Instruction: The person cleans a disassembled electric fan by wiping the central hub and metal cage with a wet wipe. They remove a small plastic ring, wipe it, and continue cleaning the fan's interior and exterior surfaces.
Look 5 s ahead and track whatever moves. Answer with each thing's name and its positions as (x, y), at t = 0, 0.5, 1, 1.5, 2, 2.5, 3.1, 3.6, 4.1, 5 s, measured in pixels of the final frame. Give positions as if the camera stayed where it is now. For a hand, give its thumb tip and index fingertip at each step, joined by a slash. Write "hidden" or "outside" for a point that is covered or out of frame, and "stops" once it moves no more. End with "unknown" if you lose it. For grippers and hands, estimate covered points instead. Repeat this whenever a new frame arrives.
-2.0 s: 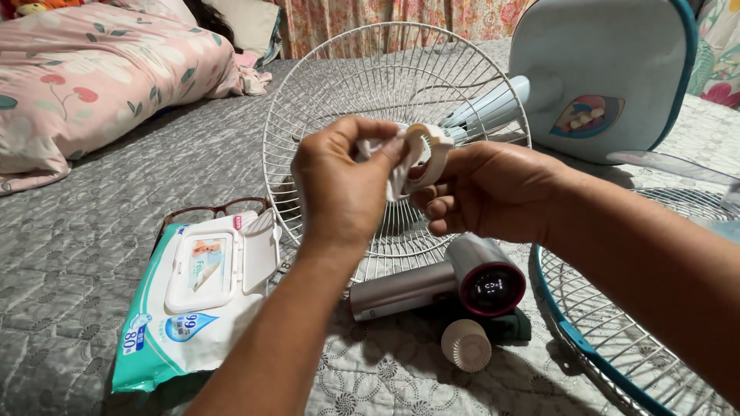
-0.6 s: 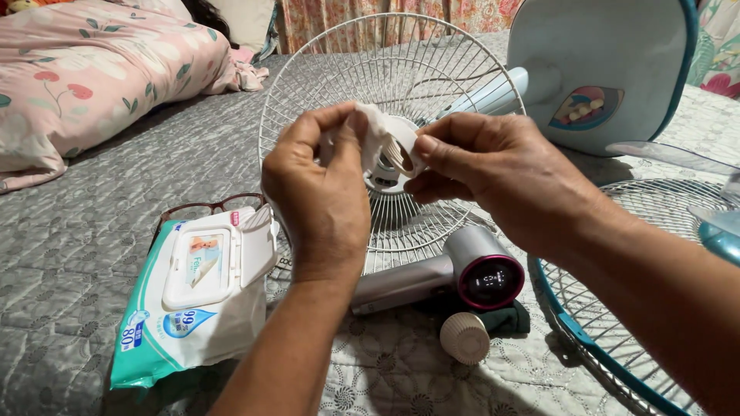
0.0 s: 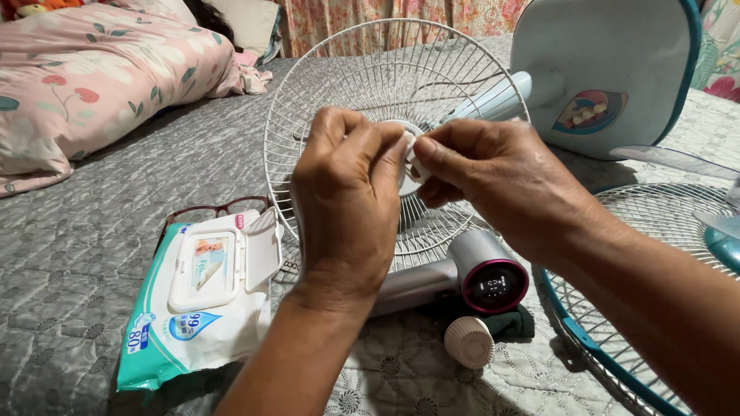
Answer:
white wet wipe: (406, 150) (359, 148) (372, 172) (369, 174) (404, 140) (386, 144) (391, 182) (406, 147) (403, 144) (417, 171)
white plastic ring nut: (416, 159) (406, 154) (405, 152) (428, 129) (450, 153) (449, 158) (445, 165) stops
left hand: (402, 140)/(400, 136) (352, 135)/(357, 126) (375, 163)/(392, 156) (365, 176)/(365, 164) (394, 144)/(407, 133) (378, 157)/(381, 148) (386, 183)/(384, 184) (387, 144)/(408, 142) (391, 145)/(400, 138) (416, 173)/(413, 155)
right hand: (427, 150)/(411, 161) (434, 159)/(417, 170) (437, 146)/(414, 157) (462, 136)/(450, 138) (478, 144)/(462, 150) (478, 147)/(461, 156) (473, 154)/(457, 162) (476, 156)/(458, 164) stops

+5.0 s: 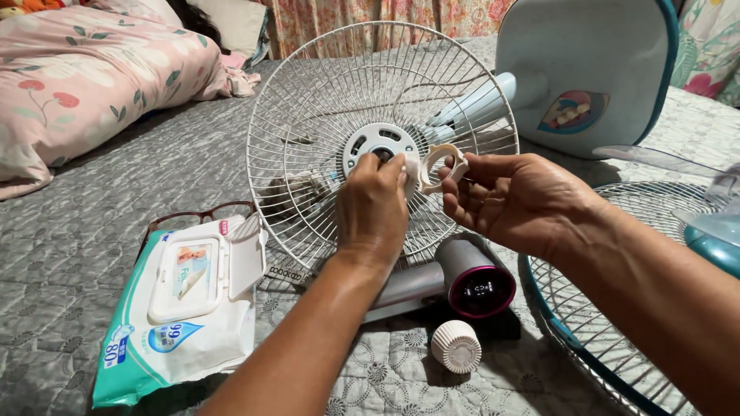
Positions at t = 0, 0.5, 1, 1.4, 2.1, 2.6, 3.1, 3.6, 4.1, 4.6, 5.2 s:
white wet wipe: (409, 173) (397, 191) (359, 163) (377, 187) (399, 218) (356, 184) (384, 205) (436, 180) (405, 129) (407, 183) (406, 150)
white plastic ring nut: (442, 168) (443, 170) (441, 171) (433, 172) (437, 167) (384, 238) (390, 263) stops
left hand: (408, 175)/(405, 157) (387, 199)/(399, 181) (354, 169)/(353, 152) (375, 189)/(367, 187) (397, 202)/(404, 200) (350, 167)/(338, 154) (380, 196)/(372, 191) (383, 178)/(371, 154) (393, 176)/(387, 139) (397, 178)/(388, 150) (396, 177)/(387, 147)
right hand: (470, 157)/(455, 166) (472, 160)/(453, 166) (465, 159)/(449, 168) (462, 159)/(448, 169) (468, 148)/(452, 161) (393, 240)/(391, 233) (400, 219)/(400, 218) (435, 174)/(430, 157) (404, 140)/(403, 135) (408, 183)/(408, 177) (407, 154)/(409, 148)

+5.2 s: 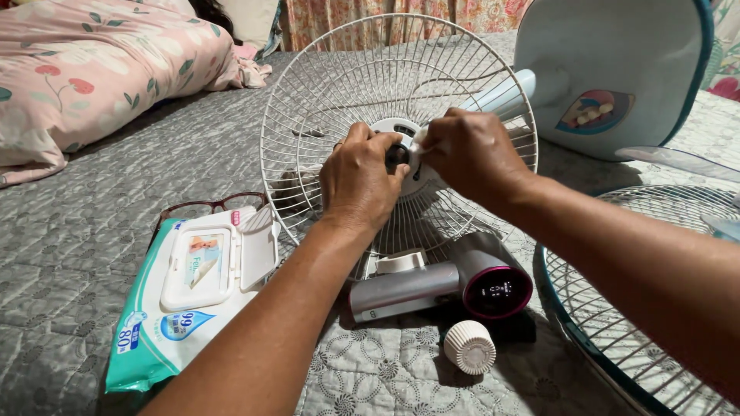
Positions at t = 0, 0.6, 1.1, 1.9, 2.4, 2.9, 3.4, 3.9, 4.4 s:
white wet wipe: (419, 147) (461, 177) (495, 212) (520, 182) (530, 182) (531, 185) (537, 183) (552, 179) (485, 398)
white ribbed fan blade cap: (469, 347) (469, 347) (469, 347) (469, 347) (469, 347) (469, 347) (469, 347) (469, 347) (476, 399)
left hand: (408, 174)/(400, 144) (367, 151)/(359, 111) (362, 184)/(358, 154) (270, 127)/(283, 143) (262, 121)/(273, 147) (262, 124)/(273, 143) (267, 120)/(279, 143) (265, 122)/(278, 147) (266, 120)/(282, 138)
right hand: (420, 151)/(422, 144) (460, 180)/(462, 170) (496, 197)/(499, 195) (526, 169)/(525, 154) (534, 165)/(541, 153) (534, 167)/(537, 154) (542, 166)/(547, 143) (564, 169)/(551, 138) (511, 399)/(476, 359)

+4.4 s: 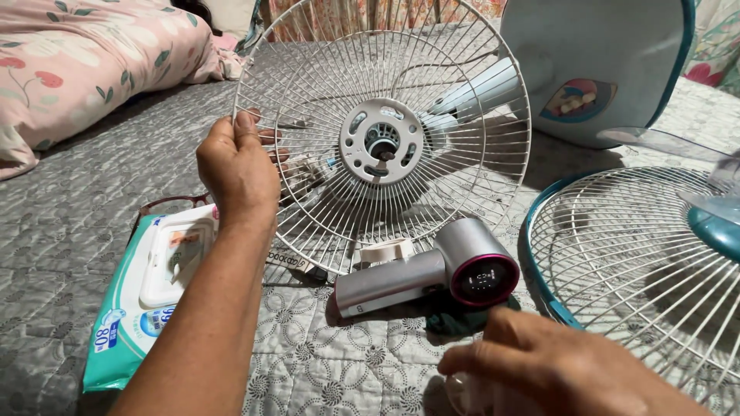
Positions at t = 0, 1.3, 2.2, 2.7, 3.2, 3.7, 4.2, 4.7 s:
white wet wipe: (474, 387) hidden (527, 237) (538, 235) hidden hidden hidden (603, 196)
white plastic ring nut: (385, 251) (385, 251) (385, 251) (385, 251) (369, 268) (505, 143) (541, 175) (528, 209)
silver handheld air blower: (432, 273) (432, 273) (447, 279) (458, 283) stops
white ribbed fan blade cap: (465, 389) (469, 345) stops
left hand: (243, 110)/(261, 129) (253, 88)/(273, 113) (255, 92)/(277, 113) (256, 84)/(279, 107) (259, 85)/(280, 105) (255, 90)/(276, 108) (255, 93)/(276, 116) (259, 102)/(273, 114)
right hand: (500, 387)/(464, 349) (463, 321)/(460, 284) (504, 305)/(473, 221) (528, 303)/(489, 221) (368, 276)/(407, 275) (531, 150)/(497, 144) (536, 184)/(568, 188) (542, 175)/(542, 174)

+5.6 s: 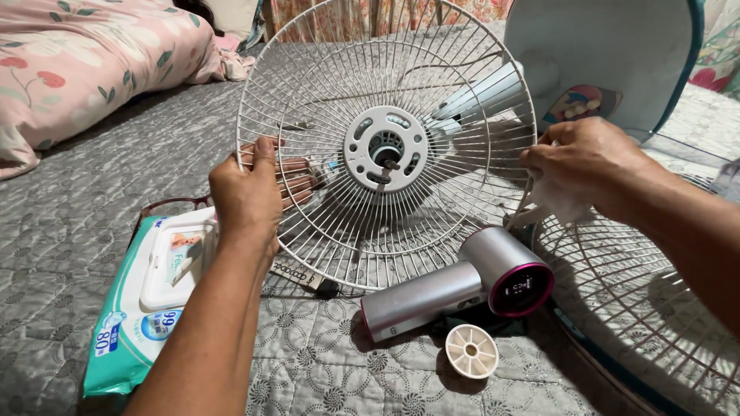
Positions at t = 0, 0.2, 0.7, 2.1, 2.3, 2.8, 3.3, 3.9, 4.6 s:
white wet wipe: (558, 196) (561, 200) (557, 174) (452, 221) (451, 222) (451, 224) (540, 151) (528, 161) (533, 158)
white wire fan cage: (385, 149) (386, 149) (386, 153) (389, 154) (388, 154) (382, 152) (382, 153) (383, 149) (380, 133)
left hand: (265, 140)/(280, 156) (266, 144)/(279, 169) (262, 147)/(279, 164) (324, 159)/(338, 141) (333, 169)/(343, 137) (336, 146)/(348, 153) (336, 142)/(350, 152) (340, 145)/(354, 151) (328, 156)/(341, 154)
right hand: (526, 154)/(537, 147) (529, 149)/(534, 158) (530, 131)/(544, 109) (381, 180)/(406, 186) (382, 181)/(411, 189) (391, 191)/(411, 189) (501, 124)/(535, 110) (509, 121)/(512, 121) (523, 109)/(523, 114)

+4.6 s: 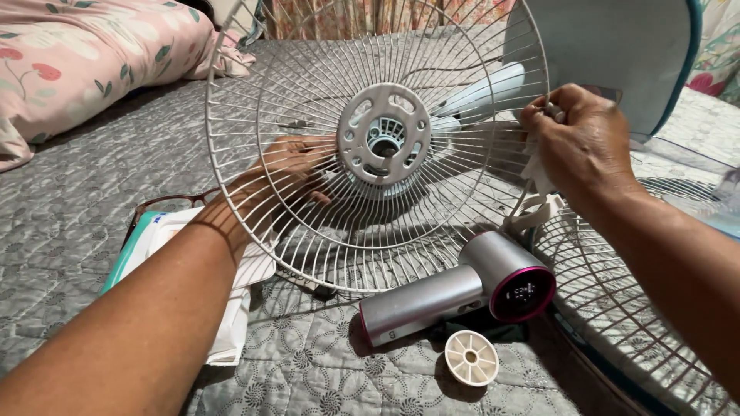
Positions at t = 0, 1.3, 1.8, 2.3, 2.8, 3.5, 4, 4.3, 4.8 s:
white wet wipe: (538, 162) (530, 164) (526, 171) (530, 171) (534, 172) (538, 197) (536, 211) (538, 209) (532, 219)
white wire fan cage: (384, 134) (377, 148) (395, 179) (404, 160) (402, 156) (400, 172) (404, 196) (408, 189) (418, 175)
left hand: (331, 157)/(344, 155) (350, 154)/(366, 145) (309, 184)/(296, 171) (256, 315)/(253, 339) (229, 278)/(307, 335) (243, 267)/(301, 304) (259, 273)/(306, 316) (247, 278)/(290, 325) (227, 228)/(306, 253)
right hand: (529, 112)/(529, 117) (540, 95)/(545, 110) (539, 108)/(540, 125) (547, 104)/(545, 122) (555, 105)/(551, 124) (548, 138)/(541, 151) (537, 161)/(531, 169) (542, 158)/(536, 169) (536, 178)/(528, 183)

